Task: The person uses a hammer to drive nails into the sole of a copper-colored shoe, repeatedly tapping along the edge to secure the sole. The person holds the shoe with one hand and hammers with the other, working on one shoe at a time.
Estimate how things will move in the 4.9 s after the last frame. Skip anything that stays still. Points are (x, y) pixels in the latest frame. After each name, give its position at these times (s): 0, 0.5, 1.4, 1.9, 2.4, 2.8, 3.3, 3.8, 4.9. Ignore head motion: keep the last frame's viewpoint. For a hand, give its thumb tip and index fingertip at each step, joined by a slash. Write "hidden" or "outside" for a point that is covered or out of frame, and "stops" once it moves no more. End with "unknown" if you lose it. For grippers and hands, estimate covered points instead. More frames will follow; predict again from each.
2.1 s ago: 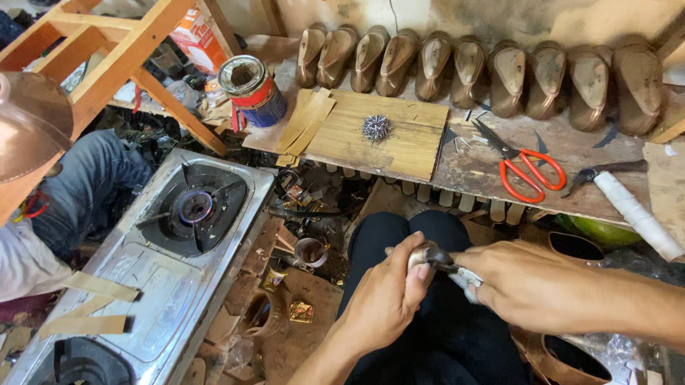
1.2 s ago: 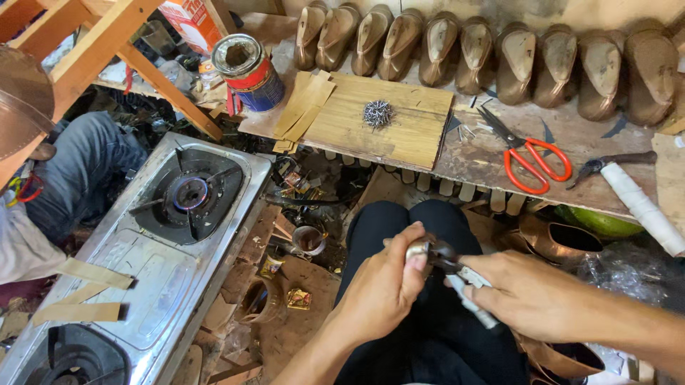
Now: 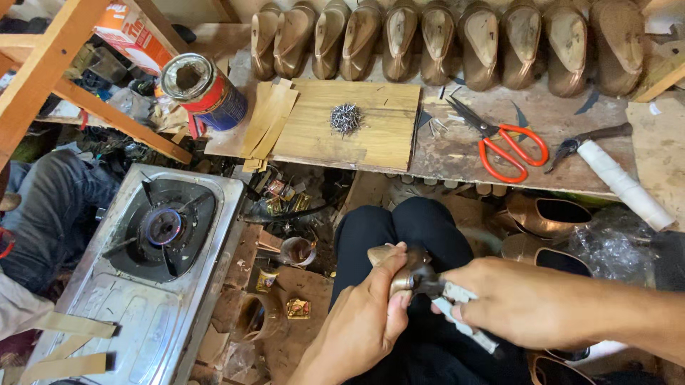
copper-colored shoe on a last: (400, 269) (396, 250) (395, 243) (394, 247) (392, 247) (397, 252) stops
pincers with white-wrapped handles: (449, 297) (435, 271) (433, 264) (429, 272) (414, 281) (433, 281) (418, 289) (410, 287) (426, 285)
left hand: (404, 298)/(398, 256) (391, 265)/(393, 222) (390, 246)/(391, 220) (384, 257)/(384, 229) (376, 250)/(376, 229) (398, 275)/(392, 243) (385, 267)/(384, 238) (379, 261)/(380, 239) (381, 272)/(383, 247)
right hand: (467, 321)/(459, 321) (442, 283)/(421, 245) (463, 279)/(436, 243) (447, 295)/(416, 249) (421, 298)/(406, 252) (447, 307)/(418, 262) (415, 294)/(410, 258) (412, 297)/(407, 263) (433, 299)/(410, 268)

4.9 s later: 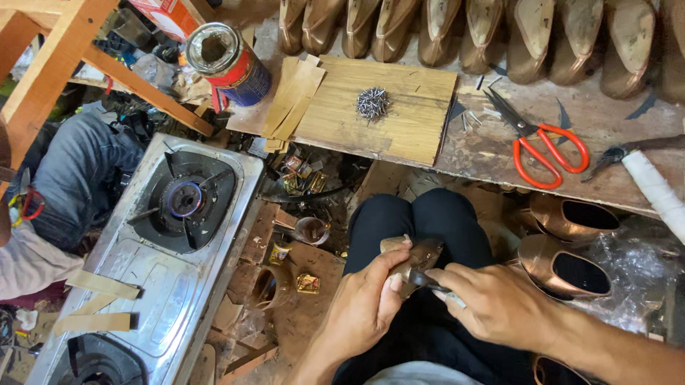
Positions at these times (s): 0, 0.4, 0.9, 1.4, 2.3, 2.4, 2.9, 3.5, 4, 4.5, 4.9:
copper-colored shoe on a last: (413, 262) (413, 260) (414, 260) (413, 262) (414, 269) (412, 268) (415, 270) (410, 264) (403, 264) (391, 260) (410, 269)
pincers with white-wrapped handles: (443, 292) (443, 288) (432, 295) (428, 304) (434, 322) (425, 319) (438, 330) (422, 310) (466, 306) (402, 308) (439, 331)
left hand: (399, 278)/(403, 252) (399, 273)/(402, 248) (396, 268)/(399, 246) (397, 274)/(396, 255) (406, 296)/(401, 274) (401, 289)/(396, 270) (399, 302)/(394, 279) (393, 286)/(387, 276) (372, 270)/(372, 259) (348, 246)/(356, 249) (400, 210)/(410, 220)
right hand: (448, 307)/(428, 272) (439, 301)/(428, 280) (436, 305)/(429, 267) (428, 316)/(420, 273) (436, 338)/(429, 295) (426, 331)/(424, 295) (433, 337)/(421, 346) (421, 329)/(425, 325) (454, 292)/(443, 272) (396, 318)/(405, 312) (581, 190)/(602, 180)

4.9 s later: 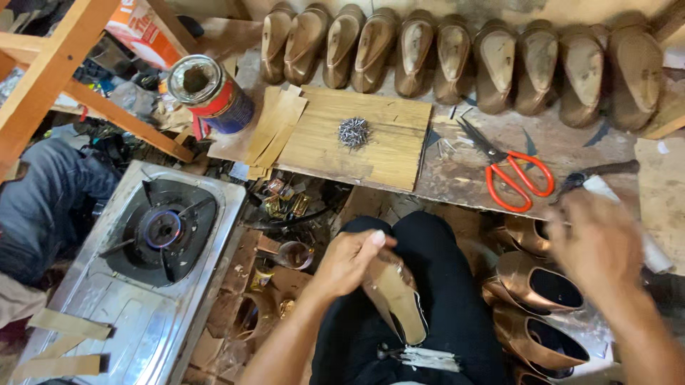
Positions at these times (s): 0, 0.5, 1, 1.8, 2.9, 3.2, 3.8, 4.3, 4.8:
copper-colored shoe on a last: (393, 294) (410, 285) (408, 287) (408, 285) (408, 288) stops
hammer with white-wrapped handle: (612, 201) (628, 251) (560, 311) (517, 246) (510, 255) (516, 246) (441, 241) (600, 192) (602, 212)
left hand: (382, 237)/(391, 245) (404, 206)/(427, 232) (403, 209)/(422, 233) (405, 207)/(424, 230) (394, 204)/(422, 231) (380, 203)/(419, 229) (380, 198)/(422, 222) (389, 206)/(421, 217) (395, 220)/(413, 224)
right hand: (545, 213)/(563, 204) (624, 255)/(624, 230) (541, 333)/(517, 315) (472, 261)/(458, 253) (484, 282)/(483, 250) (495, 273)/(482, 262) (428, 275)/(435, 258) (598, 213)/(617, 186) (431, 365)/(418, 345)

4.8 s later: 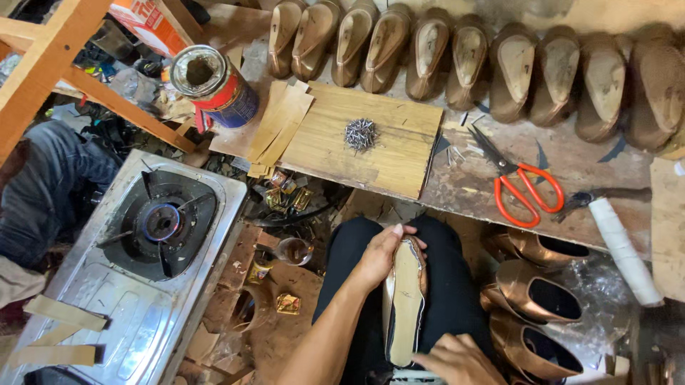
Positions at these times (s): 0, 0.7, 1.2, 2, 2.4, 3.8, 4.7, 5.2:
copper-colored shoe on a last: (405, 302) (372, 283) (403, 274) (414, 321) (413, 322) (428, 323) (415, 319) (421, 319)
pincers with white-wrapped handles: (411, 378) (411, 378) (411, 378) (411, 378) (411, 378) (411, 378) (473, 351) (457, 324)
left hand: (397, 227)/(415, 231) (328, 215)/(355, 207) (354, 201)/(394, 196) (383, 278)/(405, 251) (397, 328)/(413, 257) (440, 319)/(437, 261) (426, 304)/(406, 246) (430, 307)/(411, 247)
right hand: (425, 376)/(413, 354) (452, 332)/(455, 310) (410, 332)/(437, 291) (413, 327)/(424, 263) (425, 301)/(422, 259) (465, 236)/(470, 233) (496, 361)/(495, 331) (474, 334)/(461, 319)

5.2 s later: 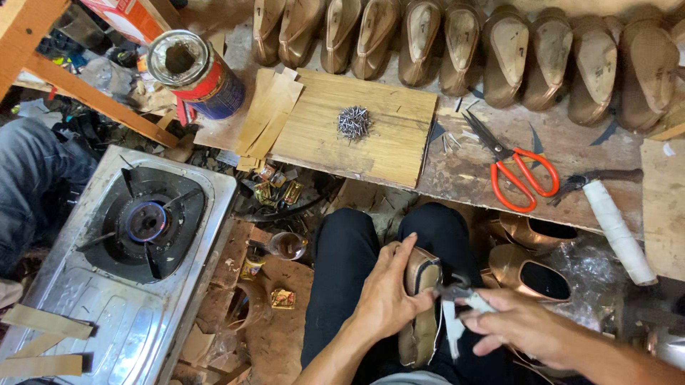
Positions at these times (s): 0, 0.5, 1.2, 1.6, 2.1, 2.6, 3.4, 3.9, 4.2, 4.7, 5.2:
copper-colored shoe on a last: (421, 307) (405, 300) (398, 295) (402, 298) (435, 302) (415, 296) (408, 300) (414, 299) (427, 301) (415, 305) (414, 309)
pincers with white-wrapped handles: (458, 310) (441, 292) (385, 135) (446, 288) (498, 305) (461, 276) (432, 284) (460, 309) (478, 307) (446, 298) (465, 345)
left hand: (430, 295)/(409, 235) (412, 279)/(390, 229) (400, 275)/(375, 229) (411, 285)/(385, 231) (449, 317)/(431, 251) (427, 291)/(406, 231) (406, 265)/(399, 234) (416, 289)/(409, 236) (435, 305)/(431, 249) (425, 293)/(416, 243) (404, 287)/(409, 255)
right hand: (472, 319)/(458, 305) (431, 299)/(430, 285) (398, 146)/(407, 147) (454, 294)/(460, 296) (502, 320)/(506, 332) (455, 289)/(450, 265) (426, 289)/(434, 268) (464, 325)/(453, 287) (475, 313)/(463, 293) (436, 304)/(435, 279) (470, 357)/(456, 327)

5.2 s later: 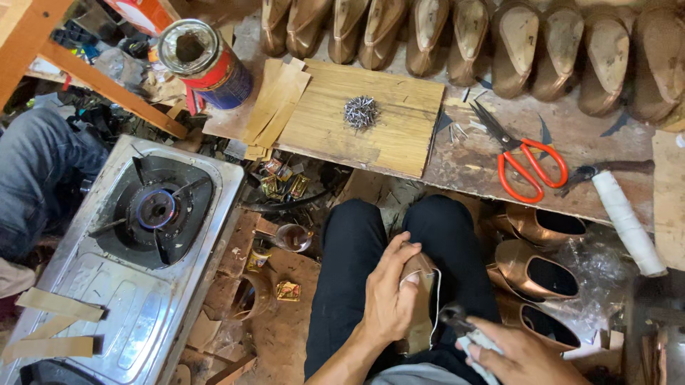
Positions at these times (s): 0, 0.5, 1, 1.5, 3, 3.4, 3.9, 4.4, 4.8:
copper-colored shoe on a last: (420, 299) (427, 303) (430, 309) (413, 304) (431, 302) (437, 269) (394, 249) (115, 153) (111, 182)
pincers with white-wrapped handles: (471, 338) (453, 337) (474, 333) (442, 322) (498, 326) (510, 301) (464, 263) (437, 292) (442, 292)
left hand: (410, 277)/(415, 245) (423, 303)/(424, 270) (434, 314)/(425, 277) (412, 296)/(404, 261) (407, 321)/(387, 231) (412, 330)/(404, 258) (376, 313)/(369, 247) (170, 201)/(110, 177) (137, 230)/(70, 190)
right hand: (475, 350)/(462, 320) (462, 355)/(442, 333) (469, 332)/(454, 339) (434, 333)/(425, 321) (491, 338)/(478, 330) (501, 297)/(491, 291) (459, 273)/(450, 270) (426, 291)/(422, 279) (426, 292)/(422, 278)

